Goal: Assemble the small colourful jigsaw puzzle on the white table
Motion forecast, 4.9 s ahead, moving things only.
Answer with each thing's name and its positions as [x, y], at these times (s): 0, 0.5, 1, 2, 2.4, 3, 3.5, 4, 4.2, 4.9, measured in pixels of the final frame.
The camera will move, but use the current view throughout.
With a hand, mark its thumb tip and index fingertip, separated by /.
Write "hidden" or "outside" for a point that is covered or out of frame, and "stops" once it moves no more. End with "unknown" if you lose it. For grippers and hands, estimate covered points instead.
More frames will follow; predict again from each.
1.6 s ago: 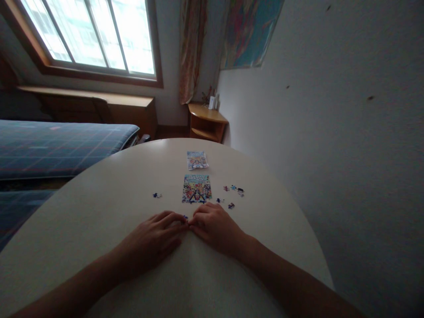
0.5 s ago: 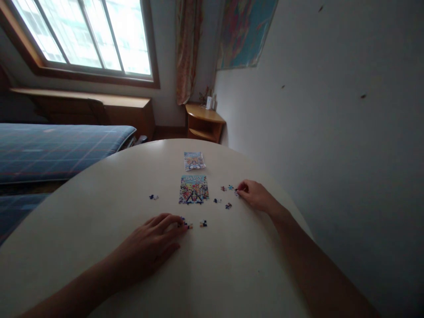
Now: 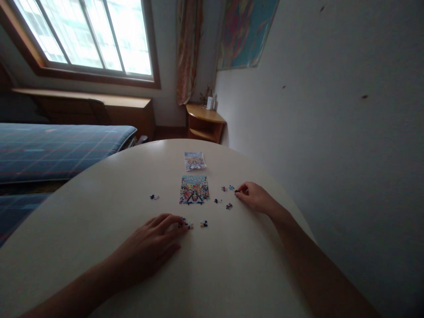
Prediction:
small joined jigsaw corner section: [185, 224] [185, 224] [185, 224] [185, 224] [185, 224] [185, 224] [185, 224] [185, 224] [183, 225] [184, 214]
dark jigsaw edge piece: [237, 191] [220, 197] [194, 221] [194, 225] [196, 225] [196, 225] [196, 225] [196, 225] [195, 225] [194, 216]
left hand: [176, 241]/[191, 229] [177, 242]/[191, 229] [176, 242]/[191, 230] [184, 251]/[194, 225] [187, 254]/[193, 227] [187, 255]/[192, 226] [188, 256]/[192, 227] [189, 256]/[193, 226] [188, 255]/[193, 227] [184, 244]/[188, 218]
right hand: [237, 194]/[238, 194] [219, 196]/[220, 194] [194, 221]/[196, 220] [194, 221]/[197, 222] [205, 229]/[200, 216] [202, 227]/[198, 223] [204, 224]/[200, 224] [199, 224]/[197, 224] [199, 224]/[197, 224] [196, 214]/[195, 215]

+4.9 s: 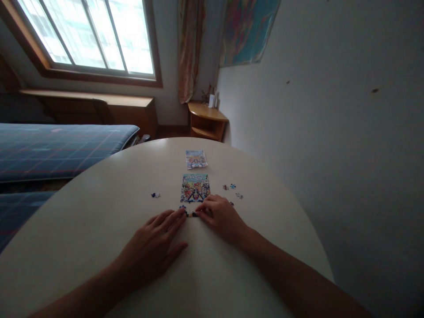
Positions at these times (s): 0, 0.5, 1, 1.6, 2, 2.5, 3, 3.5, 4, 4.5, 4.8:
blue and white jigsaw piece: [155, 195] [155, 195] [155, 195] [155, 195] [155, 195] [155, 195] [155, 195] [155, 195] [157, 196] [155, 200] [168, 206]
left hand: [185, 242]/[189, 216] [182, 237]/[185, 216] [182, 237]/[184, 217] [183, 238]/[185, 217] [183, 238]/[185, 214] [184, 240]/[185, 213] [183, 240]/[187, 210] [180, 233]/[187, 212] [158, 200]/[162, 191] [154, 200]/[157, 201] [168, 208]/[169, 207]
right hand: [197, 212]/[196, 214] [196, 214]/[195, 210] [194, 210]/[191, 207] [187, 204]/[187, 203] [187, 203]/[188, 203] [187, 201]/[185, 200] [203, 205]/[198, 185] [203, 216]/[198, 194] [212, 211]/[206, 189] [212, 212]/[207, 195] [201, 207]/[197, 198]

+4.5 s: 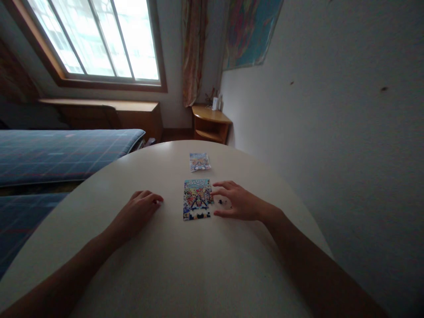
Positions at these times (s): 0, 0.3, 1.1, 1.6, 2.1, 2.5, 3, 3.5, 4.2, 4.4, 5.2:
blue and white jigsaw piece: [160, 201] [173, 208] [196, 207] [195, 208] [193, 210] [194, 210] [192, 211] [193, 212] [193, 212] [193, 212] hidden
dark multicoloured jigsaw piece: [234, 206] [234, 206] [234, 206] [234, 206] [234, 206] [234, 206] [234, 206] [234, 206] [233, 208] [232, 210] [213, 215]
left hand: [159, 201]/[162, 203] [172, 209]/[173, 209] [178, 219]/[185, 218] [176, 220]/[183, 215] [180, 223]/[191, 214] [179, 224]/[193, 215] [179, 224]/[194, 215] [179, 224]/[190, 216] [180, 225]/[190, 216] [179, 225]/[190, 216] [191, 247]/[204, 224]
right hand: [216, 215]/[211, 197] [205, 209]/[201, 200] [198, 208]/[196, 207] [198, 209]/[194, 210] [196, 209]/[192, 209] [198, 209]/[193, 208] [195, 223]/[192, 216] [238, 202]/[236, 202] [237, 210]/[234, 208] [236, 214]/[234, 211] [218, 218]/[213, 216]

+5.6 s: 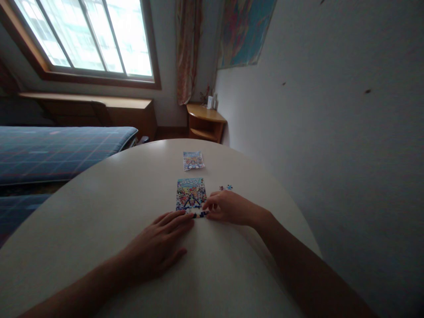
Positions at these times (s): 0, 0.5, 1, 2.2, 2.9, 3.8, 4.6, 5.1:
blue and white jigsaw piece: [216, 200] [216, 200] [216, 200] [207, 204] [200, 208] [199, 208] [204, 204] [204, 205]
right hand: [209, 216]/[204, 214] [212, 217]/[203, 217] [222, 198]/[219, 196] [208, 205]/[206, 206] [202, 208]/[199, 208] [206, 211]/[194, 207] [207, 206]/[201, 203] [206, 206]/[202, 202]

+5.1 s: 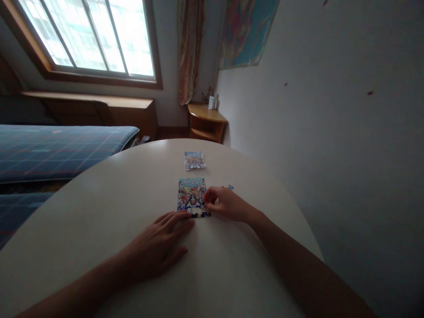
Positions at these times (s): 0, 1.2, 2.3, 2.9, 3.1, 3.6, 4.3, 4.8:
right hand: [207, 206]/[203, 202] [204, 211]/[203, 207] [204, 212]/[203, 208] [206, 209]/[203, 208] [204, 209]/[202, 211] [206, 212]/[198, 214] [206, 214]/[200, 215] [202, 219]/[198, 215]

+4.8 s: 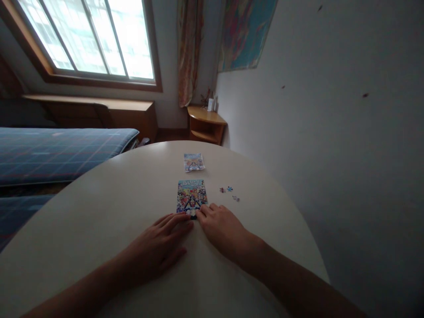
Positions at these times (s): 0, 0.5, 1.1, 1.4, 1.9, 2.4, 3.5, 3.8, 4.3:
teal and white jigsaw piece: [230, 189] [230, 188] [231, 190] [230, 192] [216, 205] [197, 206] [194, 210] [193, 210] [192, 212]
right hand: [202, 221]/[198, 218] [230, 190]/[231, 186] [228, 195]/[227, 189] [231, 196]/[228, 193] [219, 206]/[214, 205] [197, 207]/[197, 207] [197, 210]/[195, 210] [195, 211]/[189, 207] [196, 210]/[187, 209]

